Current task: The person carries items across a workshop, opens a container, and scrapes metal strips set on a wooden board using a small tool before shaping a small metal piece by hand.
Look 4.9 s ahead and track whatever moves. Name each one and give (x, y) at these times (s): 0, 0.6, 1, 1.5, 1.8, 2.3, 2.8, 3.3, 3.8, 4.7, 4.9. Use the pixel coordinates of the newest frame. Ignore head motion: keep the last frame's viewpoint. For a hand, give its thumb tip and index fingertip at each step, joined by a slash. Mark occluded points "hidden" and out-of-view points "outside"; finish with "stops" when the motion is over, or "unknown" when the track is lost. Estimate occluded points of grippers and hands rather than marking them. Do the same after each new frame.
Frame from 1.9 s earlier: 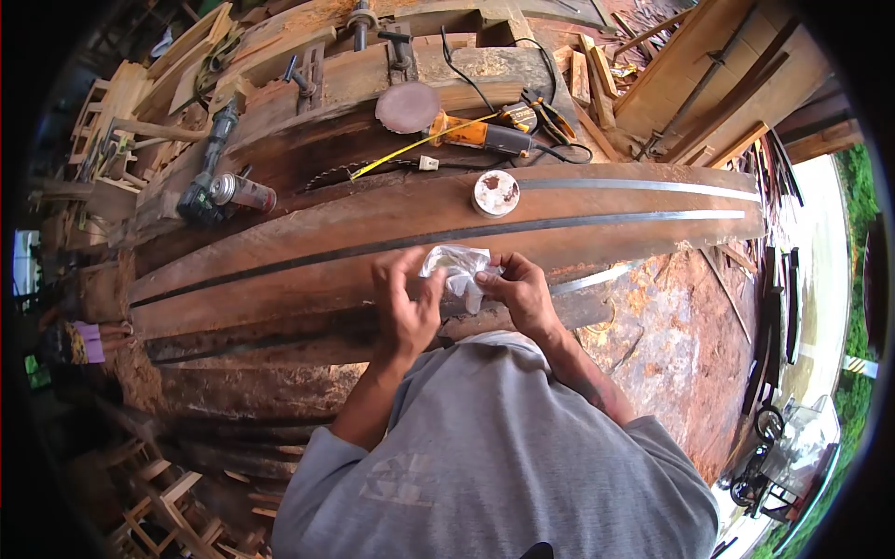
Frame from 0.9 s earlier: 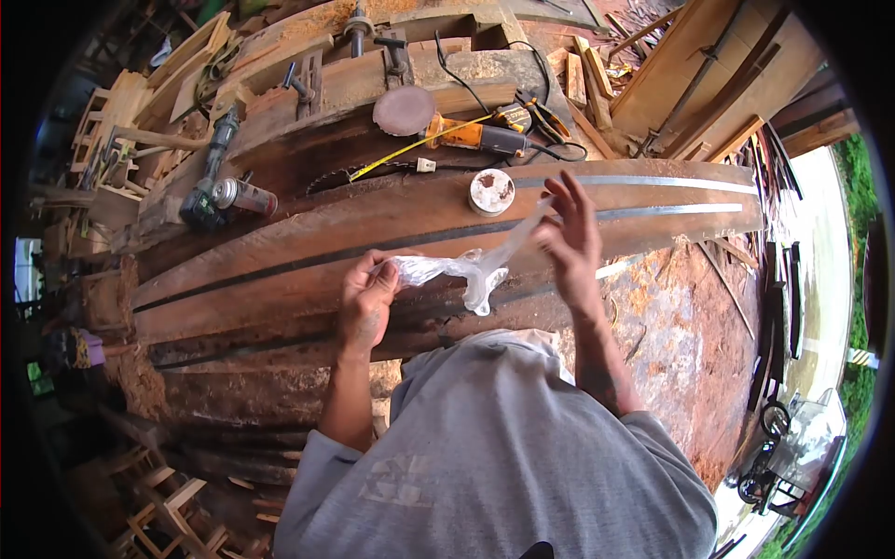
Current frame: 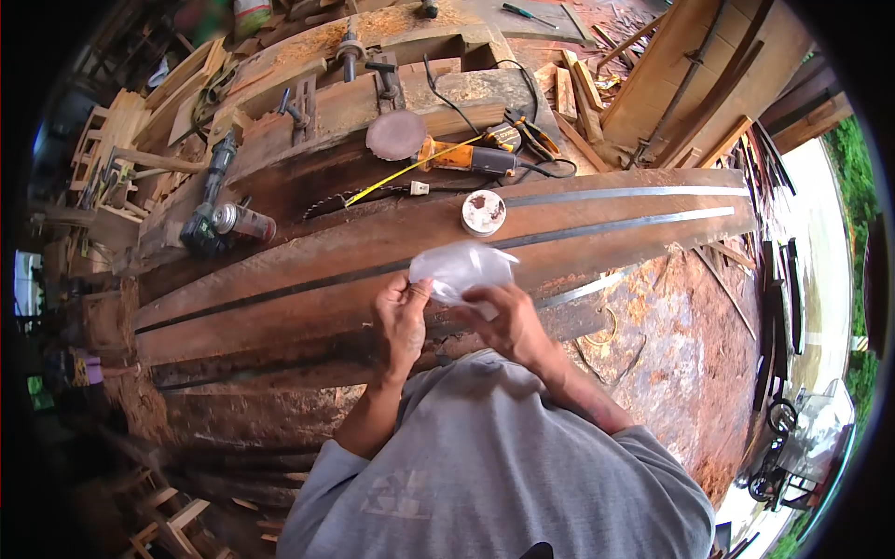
clear plastic bag: (461, 271) (432, 271) (453, 289) (443, 292) (445, 290) (441, 276) (447, 260) (419, 248) (406, 259) stops
small flat brass piece: hidden hidden hidden hidden hidden hidden (459, 284) (464, 263) (447, 264) (515, 273) (505, 273)
left hand: (422, 273)/(430, 275) (410, 275)/(403, 253) (393, 281)/(389, 260) (392, 263)/(394, 241) (408, 270)/(391, 231) (395, 279)/(383, 250) (428, 288)/(435, 240) (405, 271)/(405, 226) (450, 279)/(442, 231) (432, 260)/(427, 257) (431, 257)/(424, 243)
right hand: (465, 309)/(468, 288) (451, 278)/(449, 250) (534, 250)/(538, 233) (455, 291)/(451, 271) (464, 310)/(467, 302) (450, 291)/(442, 270) (471, 283)/(455, 260) (473, 258)/(476, 258) (469, 254)/(468, 259) (525, 279)/(525, 282) (513, 281)/(517, 280)

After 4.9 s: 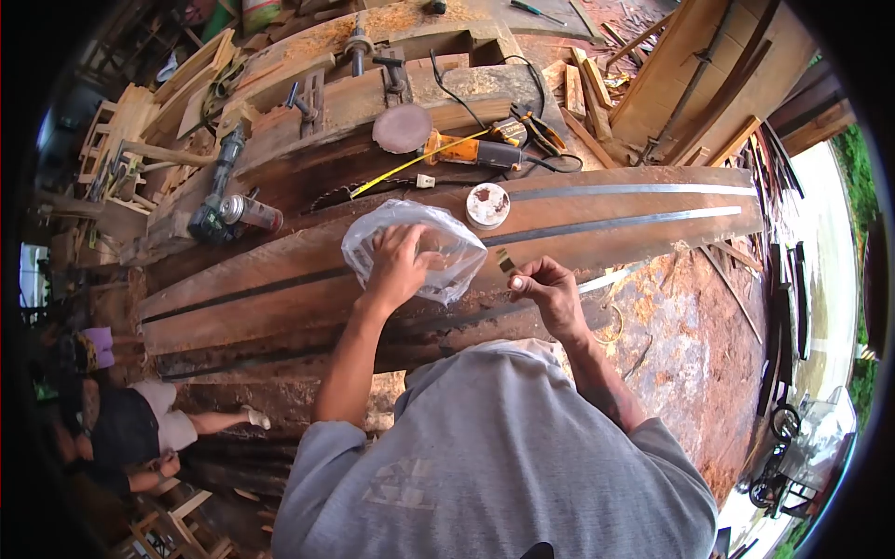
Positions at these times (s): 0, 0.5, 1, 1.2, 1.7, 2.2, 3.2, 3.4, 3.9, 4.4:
clear plastic bag: (417, 249) (412, 249) (412, 249) (412, 249) (412, 249) (412, 249) (412, 249) (412, 249) (449, 301) (462, 328)
small flat brass piece: (508, 266) (477, 283) (473, 292) (476, 309) (525, 348) (531, 341) (529, 338) (514, 335) (500, 351) (484, 370)
left hand: (434, 249)/(428, 234) (459, 277)/(435, 233) (453, 282)/(424, 241) (454, 297)/(443, 271) (524, 351)/(513, 345) (519, 336)/(506, 339) (525, 340)/(518, 333) (521, 335)/(515, 330) (502, 339)/(496, 328) (481, 371)/(467, 352)
right hand: (515, 274)/(519, 273) (491, 294)/(494, 292) (487, 304)/(486, 302) (499, 313)/(500, 313) (537, 342)/(538, 338) (543, 329)/(551, 326) (532, 320)/(540, 324) (538, 299)/(550, 290) (481, 308)/(470, 292) (517, 334)/(491, 308)

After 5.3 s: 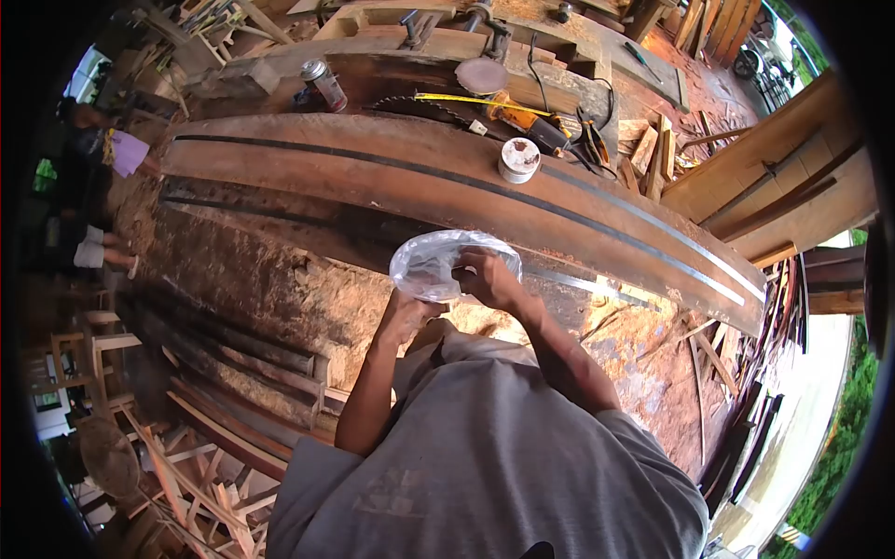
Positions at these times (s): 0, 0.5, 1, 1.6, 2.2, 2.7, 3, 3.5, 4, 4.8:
clear plastic bag: (442, 266) (468, 277) (377, 104) (365, 85) stops
small white jar: (517, 164) (517, 164) (517, 161) (516, 158) (510, 176) (510, 156) (508, 165) (511, 168) (506, 187) (516, 169)
stained white jar lid: (520, 155) (520, 155) (520, 154) (520, 153) (524, 182) (500, 152) (499, 155) (462, 122) (482, 147) (449, 137)
small flat brass piece: hidden hidden hidden hidden hidden (476, 162) (461, 153) (438, 140) (460, 165) (430, 155)
small brass fitting: hidden hidden hidden (571, 142) (551, 166) (538, 138) (537, 146) (540, 153) (548, 156) (555, 147)
left hand: (440, 306)/(439, 281) (345, 274)/(351, 266) (279, 181)/(288, 158) (486, 159)/(496, 107) (517, 173)/(540, 137) (517, 118)/(505, 151) (498, 165)/(516, 112) (467, 102)/(465, 117) (481, 133)/(482, 142) (456, 130)/(454, 132)
right hand: (466, 271)/(457, 265) (462, 232)/(454, 225) (359, 50)/(361, 51) (557, 130)/(557, 135) (555, 158)/(544, 156) (548, 130)/(544, 132) (543, 139)/(539, 140) (543, 146)/(536, 144) (544, 151)/(547, 152) (548, 141)/(548, 148)

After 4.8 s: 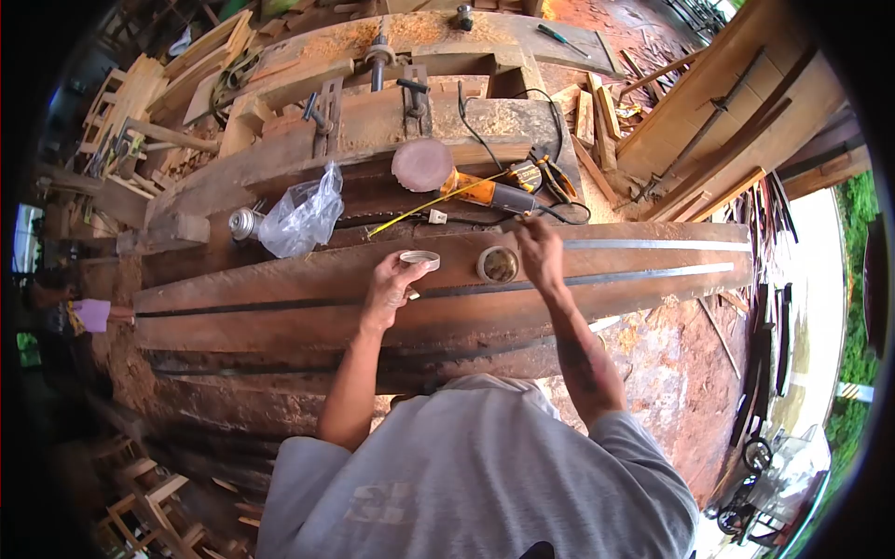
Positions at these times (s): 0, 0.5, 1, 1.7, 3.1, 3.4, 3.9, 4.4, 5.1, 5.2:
small flat brass piece: (411, 295) (386, 309) (400, 322) (512, 360) hidden hidden hidden hidden hidden hidden
small brass fitting: (524, 219) (507, 260) (500, 262) hidden hidden hidden hidden hidden hidden hidden
left hand: (427, 263)/(420, 251) (403, 283)/(379, 253) (396, 291)/(395, 280) (506, 353)/(498, 305) (517, 370)/(525, 369) (511, 370)/(517, 366) (504, 375)/(506, 368) (503, 370)/(500, 364) (510, 374)/(513, 376) (510, 374)/(512, 377)
right hand: (519, 225)/(520, 226) (504, 254)/(506, 251) (516, 260)/(516, 253) (516, 372)/(510, 361) (511, 361)/(516, 361) (511, 351)/(516, 353) (502, 349)/(508, 349) (503, 358)/(509, 359) (512, 378)/(521, 372) (516, 381)/(525, 373)

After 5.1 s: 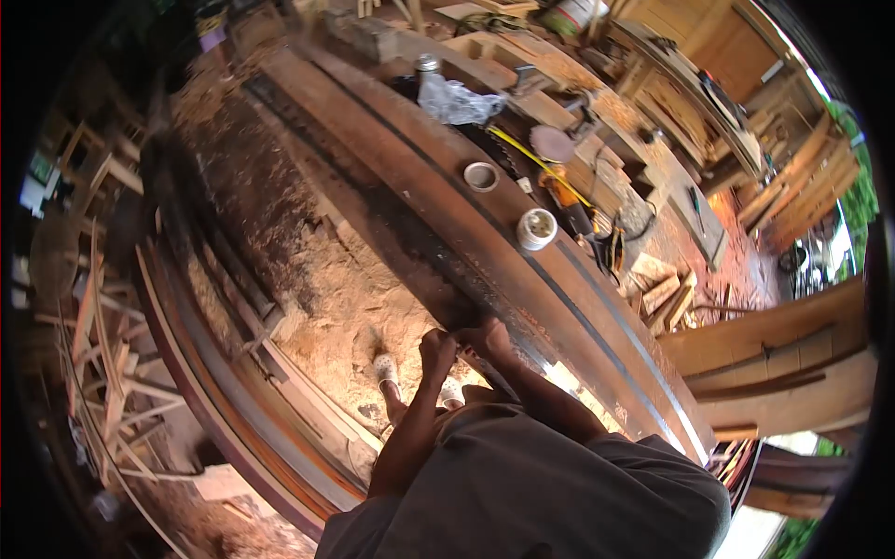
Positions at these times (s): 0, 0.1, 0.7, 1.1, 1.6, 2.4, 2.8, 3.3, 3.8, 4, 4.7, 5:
yellow and black pliers: (614, 249) (614, 249) (617, 236) (611, 240) (525, 346) (488, 366) stops
left hand: (454, 331)/(452, 339) (454, 330)/(450, 338) (456, 328)/(449, 344) (452, 339)/(450, 347) (462, 343)/(450, 343) stops
right hand: (455, 328)/(464, 337) (457, 329)/(468, 337) (613, 238)/(638, 230) (625, 243)/(626, 245) (523, 356)/(524, 341) (501, 373)/(483, 348) stops

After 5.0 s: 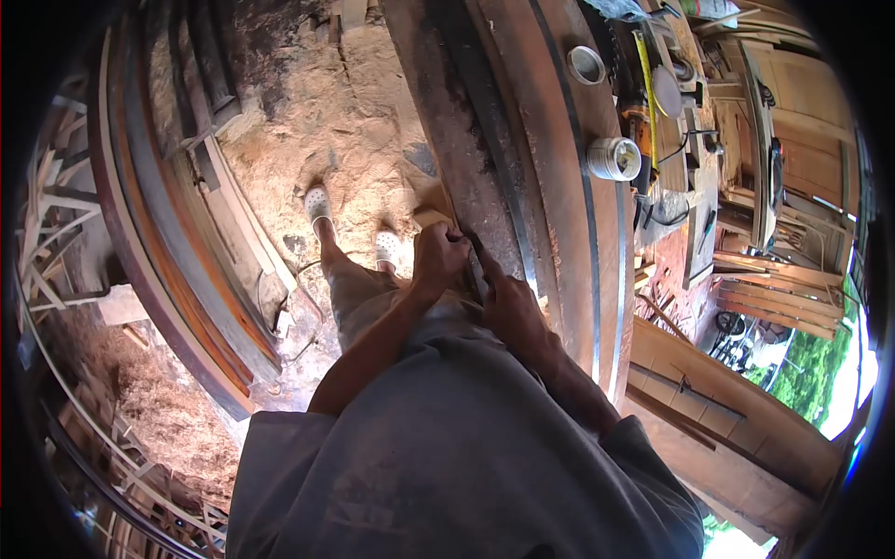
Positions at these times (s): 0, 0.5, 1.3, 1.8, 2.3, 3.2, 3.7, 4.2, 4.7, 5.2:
yellow and black pliers: (477, 268) (475, 268) (478, 271) (520, 269) (496, 257) (508, 278) stops
small flat brass piece: (457, 236) (457, 236) (458, 236) (475, 243) (576, 284) (602, 345) (555, 349) (527, 432) (519, 492) (540, 501)
left hand: (467, 236)/(457, 238) (465, 238)/(457, 239) (467, 235)/(461, 239) (476, 244)/(474, 229) (562, 305)/(572, 303) (596, 353)/(636, 295) (555, 339)/(599, 294) (527, 423)/(571, 400) (521, 491)/(539, 483) (547, 497)/(559, 491)
right hand: (490, 292)/(486, 247) (483, 298)/(488, 247) (486, 298)/(487, 249) (526, 292)/(528, 260) (489, 283)/(498, 248) (599, 352)/(596, 344) (559, 372)/(564, 363) (532, 453)/(531, 438) (517, 498)/(512, 495) (537, 506)/(536, 499)

